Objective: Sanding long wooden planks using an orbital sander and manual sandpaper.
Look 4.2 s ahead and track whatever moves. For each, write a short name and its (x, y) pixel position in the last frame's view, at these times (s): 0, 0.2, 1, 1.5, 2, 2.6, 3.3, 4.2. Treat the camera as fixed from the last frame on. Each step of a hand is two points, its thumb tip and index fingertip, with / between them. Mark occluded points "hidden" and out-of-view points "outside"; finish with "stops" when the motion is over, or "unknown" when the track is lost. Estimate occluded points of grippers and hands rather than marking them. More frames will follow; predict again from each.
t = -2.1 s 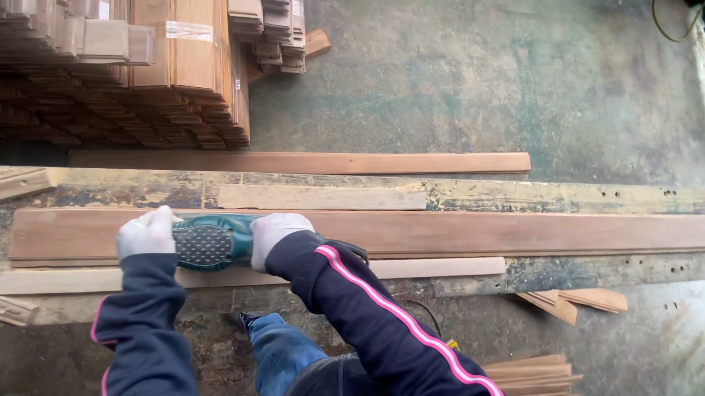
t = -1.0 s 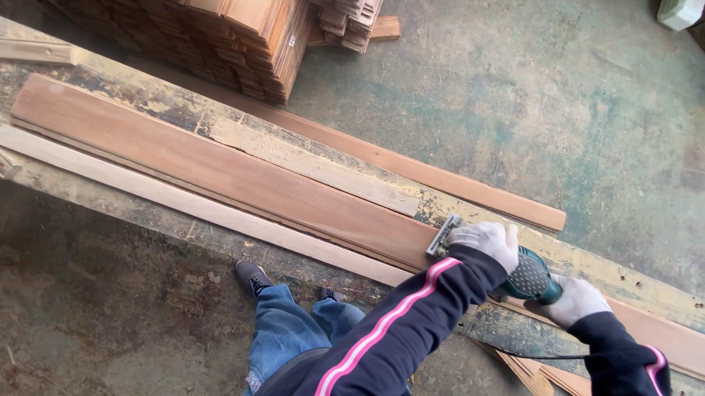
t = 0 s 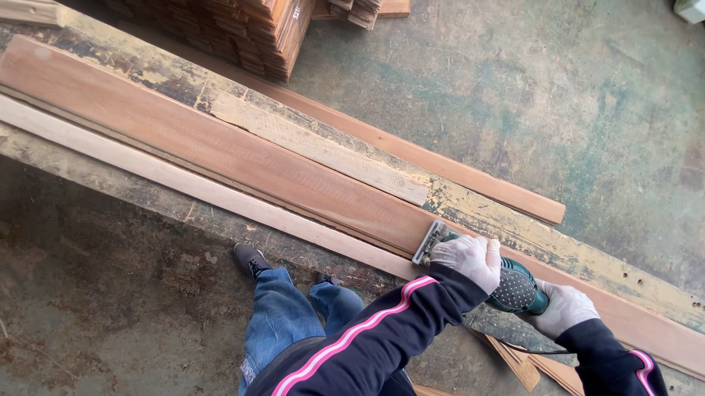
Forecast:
teal orbital sander: (510, 286) (494, 279) (424, 251) (474, 279) (366, 236) (366, 233) (439, 260) (490, 292)
left hand: (496, 241)/(483, 252) (475, 235)/(465, 247) (399, 209)/(395, 219) (453, 237)/(443, 248) (335, 192)/(334, 203) (337, 190)/(337, 204) (418, 219)/(408, 227) (468, 257)/(459, 266)
right hand: (517, 313)/(521, 291) (501, 307)/(506, 284) (442, 282)/(449, 259) (482, 307)/(493, 287) (392, 262)/(395, 241) (394, 265)/(394, 238) (448, 286)/(460, 267) (511, 318)/(511, 289)

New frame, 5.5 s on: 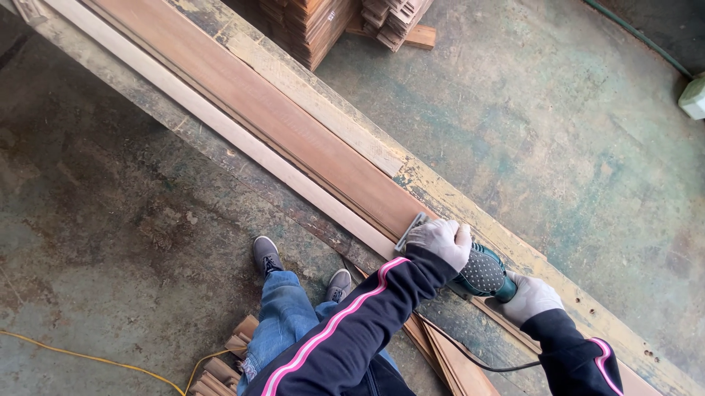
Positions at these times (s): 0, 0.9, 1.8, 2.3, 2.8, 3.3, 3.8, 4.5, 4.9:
teal orbital sander: (479, 272) (385, 208) (467, 251) (536, 288) (518, 254) (482, 222) (479, 254) (453, 245) (440, 243)
left hand: (465, 224)/(456, 234) (366, 159)/(365, 174) (448, 207)/(442, 217) (533, 248)/(517, 251) (519, 205)/(499, 213) (480, 169)/(466, 181) (470, 205)/(460, 219) (444, 195)/(435, 206) (430, 192)/(423, 204)
right hand: (487, 303)/(496, 285) (402, 239)/(409, 222) (476, 283)/(484, 267) (536, 320)/(547, 305) (521, 290)/(529, 274) (494, 258)/(499, 244) (490, 288)/(495, 269) (465, 281)/(466, 254) (454, 277)/(457, 251)

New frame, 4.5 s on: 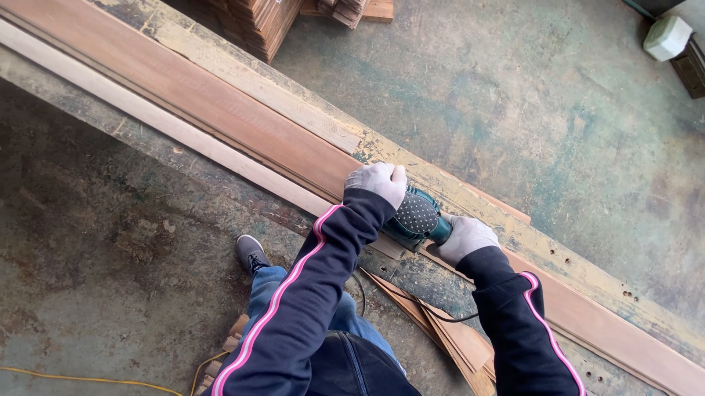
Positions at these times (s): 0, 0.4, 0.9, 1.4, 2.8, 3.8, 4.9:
teal orbital sander: (414, 216) (402, 215) (366, 199) (334, 177) (265, 108) (223, 59) outside
left hand: (399, 165)/(394, 179) (384, 165)/(381, 178) (346, 148)/(345, 162) (313, 123)/(314, 140) (229, 48)/(241, 70) outside/(199, 23) outside
right hand: (430, 249)/(430, 223) (419, 248)/(421, 221) (383, 231)/(390, 208) (348, 209)/(360, 192) (280, 145)/(299, 135) (238, 98)/(258, 85) (134, 31)/(159, 24)

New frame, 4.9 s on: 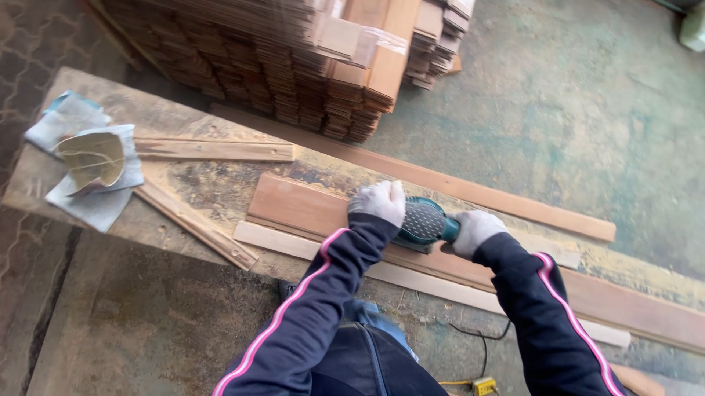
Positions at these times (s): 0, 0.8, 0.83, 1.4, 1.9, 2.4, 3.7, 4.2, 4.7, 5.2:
teal orbital sander: (420, 222) (361, 211) (359, 210) (318, 194) (330, 206) (442, 266) (603, 323) (594, 320) (556, 307) (500, 286)
left hand: (397, 185)/(392, 195) (338, 169)/(338, 186) (336, 168)/(335, 185) (292, 161)/(296, 164) (311, 153)/(312, 169) (419, 224)/(416, 229) (593, 286)/(579, 292) (583, 283)/(571, 290) (544, 271)/(531, 278) (482, 246)/(474, 256)
right hand: (445, 250)/(449, 232) (395, 236)/(389, 212) (393, 235)/(388, 212) (362, 226)/(362, 216) (372, 241)/(377, 231) (488, 304)/(482, 290) (615, 354)/(609, 328) (604, 351)/(603, 325) (568, 337)/(567, 314) (522, 316)/(521, 291)

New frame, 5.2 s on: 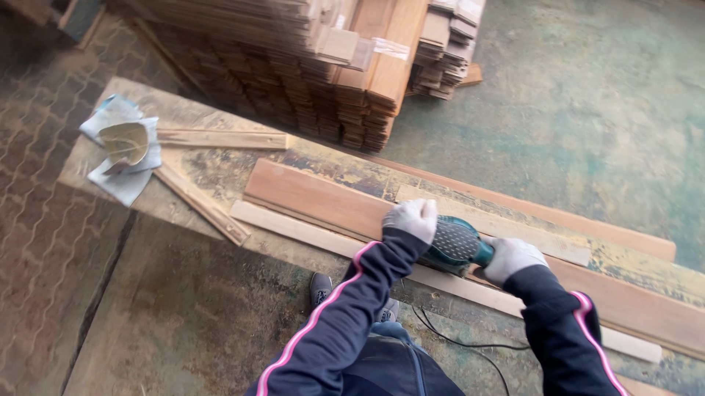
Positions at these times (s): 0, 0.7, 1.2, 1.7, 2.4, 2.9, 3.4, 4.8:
teal orbital sander: (453, 243) (364, 211) (446, 286) (700, 393) outside outside outside outside
left hand: (429, 202)/(427, 215) (342, 171)/(344, 181) (402, 218)/(400, 227) (666, 342)/(656, 342) outside outside outside outside
right hand: (477, 273)/(479, 251) (404, 252)/(406, 242) (508, 364)/(504, 348) outside outside outside outside outside

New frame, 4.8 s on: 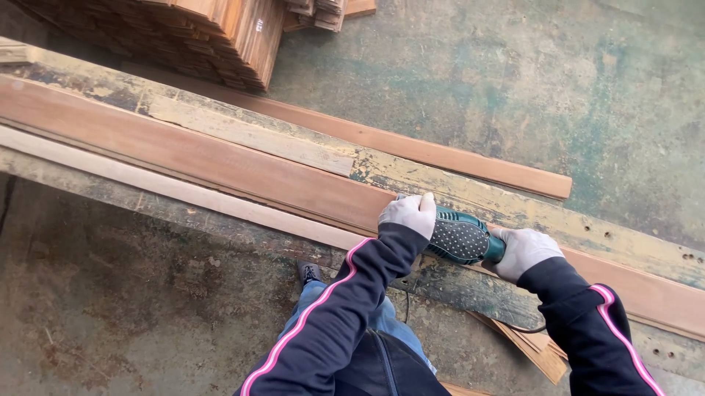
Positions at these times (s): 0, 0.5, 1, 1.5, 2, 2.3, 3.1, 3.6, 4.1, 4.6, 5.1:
teal orbital sander: (457, 236) (420, 225) (378, 219) (341, 221) (571, 276) (565, 258) hidden hidden hidden hidden hidden
left hand: (428, 195)/(426, 209) (389, 184)/(390, 199) (345, 175)/(348, 191) (284, 184)/(299, 198) (225, 305)/(233, 313) (266, 304)/(271, 311) (149, 356)/(153, 366) (46, 308)/(37, 307) outside outside outside
right hand: (486, 264)/(488, 241) (448, 254)/(455, 235) (408, 247)/(415, 228) (375, 256)/(380, 235) (559, 315)/(571, 320) (548, 299)/(573, 302) (214, 272)/(221, 237) outside outside outside outside

